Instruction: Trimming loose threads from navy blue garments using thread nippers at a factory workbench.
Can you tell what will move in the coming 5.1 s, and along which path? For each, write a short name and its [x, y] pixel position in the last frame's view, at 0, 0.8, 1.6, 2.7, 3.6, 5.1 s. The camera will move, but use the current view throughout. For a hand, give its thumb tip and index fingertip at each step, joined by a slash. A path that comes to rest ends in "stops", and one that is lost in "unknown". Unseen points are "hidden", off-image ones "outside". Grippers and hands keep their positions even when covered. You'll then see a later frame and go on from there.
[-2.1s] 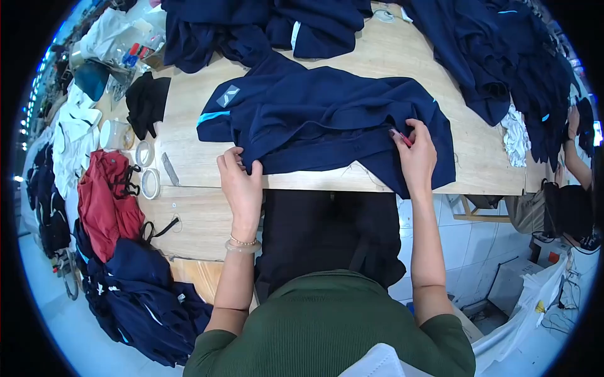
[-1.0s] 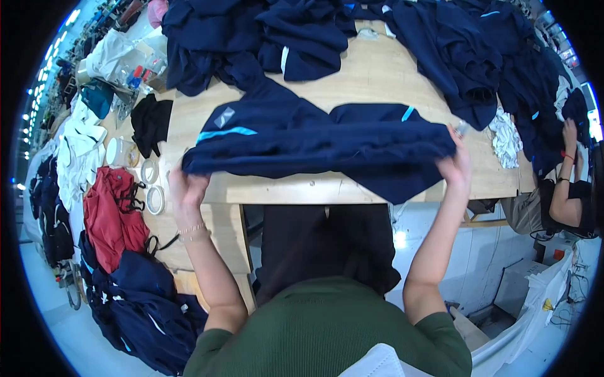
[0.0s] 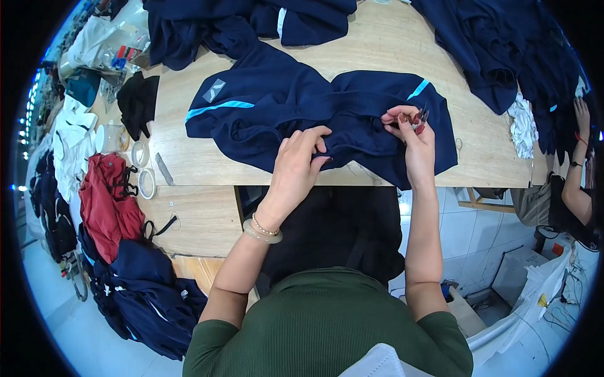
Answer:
navy garment with light blue stripes: [325, 115] [318, 115] [315, 116] [326, 105] [322, 106] [320, 103]
red-handled thread nippers: [419, 119] [380, 119] [338, 138] [393, 121] [369, 138] [361, 135]
left hand: [323, 157]/[328, 131] [307, 134]/[309, 136] [309, 131]/[308, 134] [343, 122]/[337, 124] [344, 127]/[341, 126] [331, 121]/[334, 124]
right hand: [401, 113]/[390, 112] [381, 124]/[394, 124] [340, 141]/[353, 138] [392, 131]/[400, 123] [372, 140]/[381, 137] [359, 136]/[369, 133]

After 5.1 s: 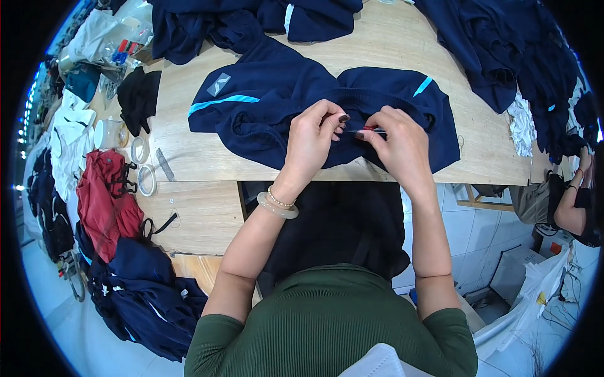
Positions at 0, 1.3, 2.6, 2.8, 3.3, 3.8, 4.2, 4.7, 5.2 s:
navy garment with light blue stripes: [328, 98] [332, 105] [329, 106] [329, 106] [327, 104] [327, 104] [327, 103] [326, 110] [317, 110]
red-handled thread nippers: [368, 131] [413, 129] [400, 92] [395, 86] [395, 116] [379, 128] [378, 126] [433, 109] [411, 118]
left hand: [339, 116]/[342, 119] [357, 134]/[356, 137] [366, 122]/[362, 119] [366, 118]/[365, 110] [360, 122]/[355, 118] [359, 128]/[353, 126] [360, 132]/[354, 127] [341, 169]/[343, 171] [213, 121]/[209, 116]
right hand: [366, 132]/[376, 129] [412, 133]/[416, 130] [407, 96]/[391, 104] [400, 89]/[397, 97] [403, 117]/[396, 130] [381, 126]/[384, 144] [381, 126]/[384, 140] [429, 117]/[418, 124] [404, 121]/[412, 118]

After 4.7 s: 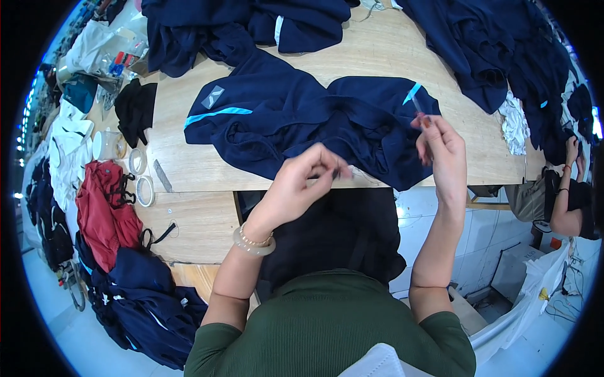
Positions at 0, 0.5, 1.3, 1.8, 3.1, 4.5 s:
navy garment with light blue stripes: [316, 121] [308, 121] [321, 126] [336, 123] [344, 123] [322, 114]
red-handled thread nippers: [421, 115] [401, 124] [422, 113] [422, 117] [414, 178] [406, 129]
left hand: [333, 177]/[335, 179] [208, 134]/[205, 129] [220, 142]/[221, 132] [412, 148]/[417, 137] [389, 181]/[393, 177] [333, 150]/[337, 130]
right hand: [417, 123]/[407, 130] [394, 127]/[402, 125] [413, 119]/[405, 116] [415, 124]/[407, 117] [421, 176]/[414, 187] [422, 126]/[399, 133]

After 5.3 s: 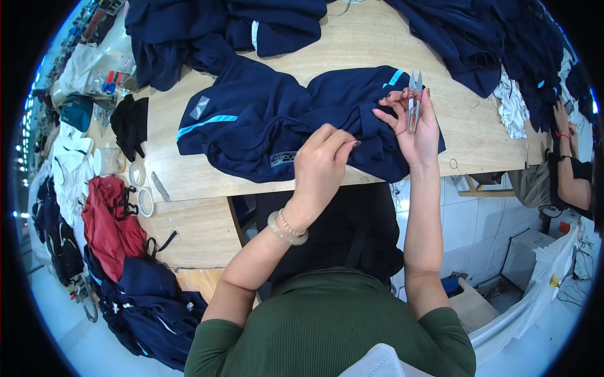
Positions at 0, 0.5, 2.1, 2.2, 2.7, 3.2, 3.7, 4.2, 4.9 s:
red-handled thread nippers: [414, 102] [419, 100] [279, 107] [279, 106] [278, 103] [279, 104] [280, 104] [295, 141] [284, 141]
left hand: [351, 143]/[349, 142] [370, 214]/[365, 210] [262, 137]/[256, 128] [263, 137]/[260, 129] [266, 140]/[261, 132] [270, 137]/[261, 133] [261, 132]/[261, 132] [264, 144]/[263, 143] [263, 146]/[263, 142]
right hand: [429, 92]/[403, 94] [432, 91]/[411, 94] [281, 112]/[280, 112] [277, 111]/[281, 112] [277, 109]/[280, 109] [277, 110]/[280, 109] [276, 110]/[281, 109] [299, 137]/[299, 148] [286, 138]/[290, 148]

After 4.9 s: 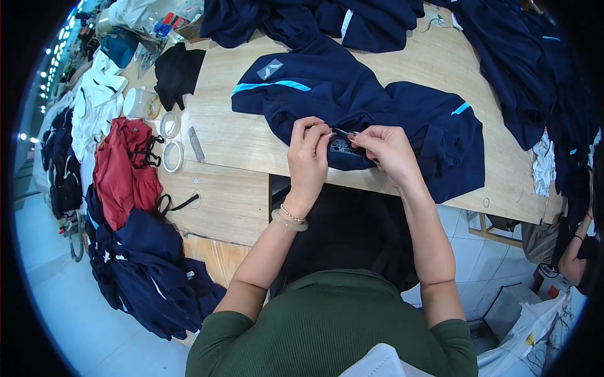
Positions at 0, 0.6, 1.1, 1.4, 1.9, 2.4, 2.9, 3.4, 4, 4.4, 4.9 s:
red-handled thread nippers: [350, 136] [348, 135] [349, 134] [349, 135] [348, 137] [344, 138] [341, 141] [335, 139] [360, 139] [355, 139] [358, 136]
left hand: [326, 134]/[327, 130] [327, 135]/[328, 131] [326, 137]/[326, 132] [324, 140]/[325, 136] [321, 147]/[323, 146] [318, 149]/[319, 149] [318, 151]/[320, 151] [319, 152]/[321, 151] [322, 145]/[315, 142] [327, 142]/[324, 144] [329, 136]/[327, 138]
right hand: [354, 133]/[354, 144] [350, 132]/[351, 144] [352, 132]/[352, 145] [351, 133]/[352, 146] [351, 135]/[352, 149] [344, 135]/[347, 146] [343, 141]/[346, 151] [337, 139]/[340, 148] [365, 139]/[365, 151] [360, 138]/[358, 150] unknown

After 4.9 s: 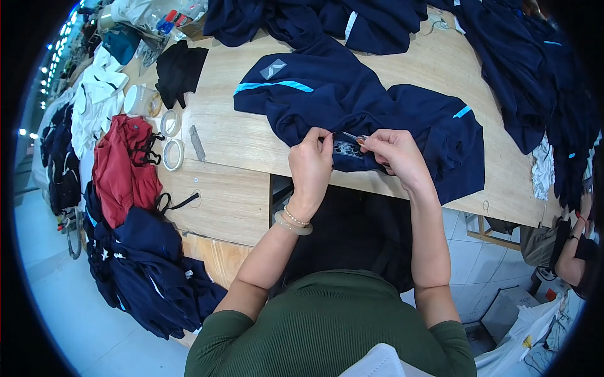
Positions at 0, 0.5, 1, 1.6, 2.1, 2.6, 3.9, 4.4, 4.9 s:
red-handled thread nippers: [361, 137] [365, 133] [356, 143] [379, 119] [411, 104] [386, 112] [407, 86] [428, 97] [340, 149]
left hand: [331, 137]/[329, 138] [332, 153]/[330, 153] [332, 144]/[334, 148] [355, 182]/[353, 181] [354, 142]/[356, 126] [343, 118]/[349, 101] [306, 133]/[306, 118] [288, 127]/[290, 127] [306, 148]/[305, 144]

